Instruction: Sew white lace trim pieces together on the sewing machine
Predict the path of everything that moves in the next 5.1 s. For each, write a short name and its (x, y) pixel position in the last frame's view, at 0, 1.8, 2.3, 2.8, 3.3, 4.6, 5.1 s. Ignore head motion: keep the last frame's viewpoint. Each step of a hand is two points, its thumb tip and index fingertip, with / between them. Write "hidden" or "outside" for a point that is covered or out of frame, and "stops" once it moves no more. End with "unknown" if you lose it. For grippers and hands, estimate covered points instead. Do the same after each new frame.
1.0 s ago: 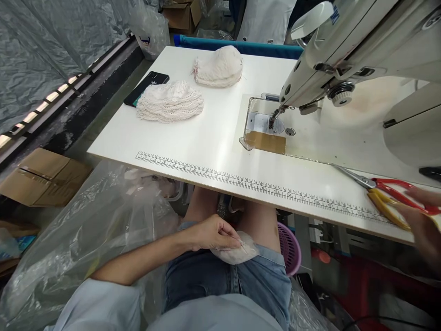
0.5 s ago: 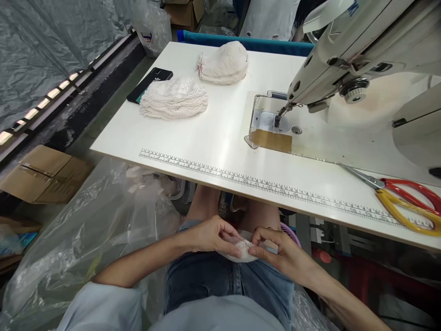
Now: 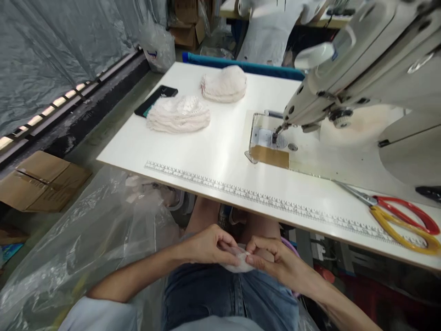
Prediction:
white lace piece: hidden hidden hidden hidden (197, 129) (184, 133) (230, 175)
white lace piece: hidden hidden hidden hidden hidden outside (333, 189)

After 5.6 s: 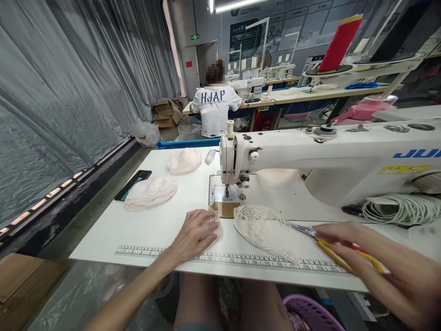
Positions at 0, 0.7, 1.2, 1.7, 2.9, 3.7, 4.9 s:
red and yellow scissors: (331, 243) (348, 231) (348, 231) (348, 231) (339, 228) (367, 236) (367, 236)
white lace piece: (210, 230) (218, 220) (214, 213) (211, 217) stops
white lace piece: (267, 234) (262, 217) (266, 224) (280, 221) (275, 226) stops
sheer mesh lining piece: hidden hidden hidden hidden (281, 297) (269, 301) outside
left hand: (215, 234)/(220, 226) (227, 235)/(236, 214) (226, 235)/(239, 224) (275, 224)/(295, 214) (304, 298)/(302, 302) (284, 300)/(281, 307) (256, 211)/(264, 206)
right hand: (330, 251)/(316, 235) (252, 229)/(238, 215) (264, 175)/(262, 169) (274, 178)/(275, 173) (363, 252)/(356, 233) (289, 298)/(295, 305) (264, 176)/(265, 172)

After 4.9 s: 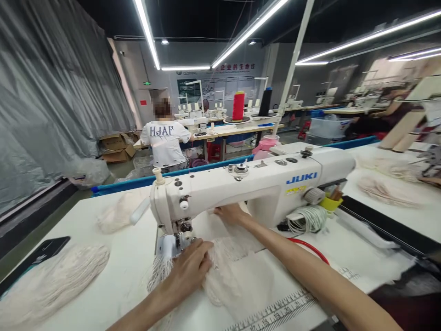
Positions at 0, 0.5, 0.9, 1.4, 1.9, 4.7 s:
sheer mesh lining piece: hidden (229, 223) (295, 246) outside outside (373, 252)
left hand: (207, 258)/(216, 247) (212, 237)/(224, 219) unknown
right hand: (214, 208)/(214, 203) (222, 205)/(223, 205) (317, 243)/(303, 241) outside outside (221, 210)/(223, 212)

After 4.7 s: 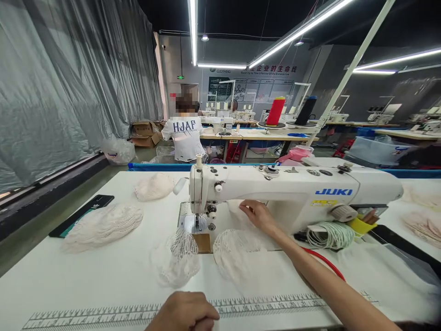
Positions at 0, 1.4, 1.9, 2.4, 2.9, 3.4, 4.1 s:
sheer mesh lining piece: (243, 214) (368, 268) (371, 276) (375, 283) outside outside outside
left hand: (208, 317)/(218, 321) (251, 204)/(256, 208) unknown
right hand: (240, 205)/(241, 208) (392, 249)/(377, 251) unknown

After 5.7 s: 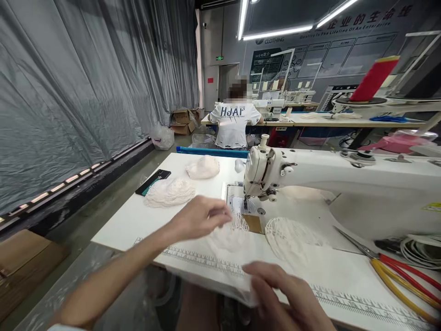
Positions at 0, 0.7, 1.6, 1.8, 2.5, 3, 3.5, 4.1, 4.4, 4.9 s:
white lace piece: (229, 234) (240, 243) (238, 246) (233, 246) (238, 244) (240, 235) (245, 226) (246, 228) (245, 228) (244, 224)
sheer mesh lining piece: (214, 274) (240, 242) (238, 241) (236, 240) (241, 240) (242, 230) (250, 229) (251, 231) (251, 229) hidden
left hand: (231, 220)/(230, 225) (239, 211)/(236, 216) (241, 210)/(237, 212) (240, 210)/(237, 211) (238, 210)/(243, 213) (241, 203)/(244, 205) (248, 228)/(245, 231) (247, 225)/(250, 230) (246, 226)/(249, 232) (249, 227)/(254, 228)
right hand: (253, 267)/(240, 258) (270, 229)/(269, 236) (264, 223)/(266, 232) (250, 222)/(247, 221) (250, 228)/(249, 221) (252, 228)/(251, 211) (257, 234)/(257, 237) (261, 228)/(257, 237) (263, 230)/(258, 241) (255, 235)/(254, 230)

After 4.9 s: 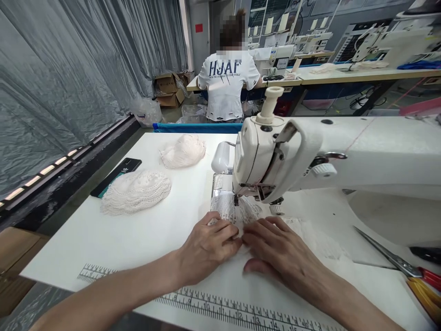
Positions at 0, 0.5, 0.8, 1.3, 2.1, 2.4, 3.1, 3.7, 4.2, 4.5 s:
white lace piece: (236, 216) (232, 199) (229, 198) (235, 200) (236, 200) (232, 200) (232, 197) (207, 242) (198, 267) outside
sheer mesh lining piece: hidden hidden hidden hidden hidden hidden hidden (199, 274) outside outside
left hand: (237, 241)/(244, 241) (234, 216)/(241, 211) (231, 213)/(241, 208) (230, 215)/(238, 216) (230, 217)/(238, 216) (229, 216)/(237, 216) (229, 212)/(234, 208) (216, 221)/(214, 211) (201, 277)/(183, 271) outside
right hand: (243, 261)/(244, 245) (245, 229)/(243, 208) (244, 228)/(241, 207) (256, 221)/(256, 222) (253, 228)/(247, 224) (253, 230)/(246, 223) (253, 225)/(247, 217) (249, 225)/(248, 219) (204, 280)/(211, 276) outside

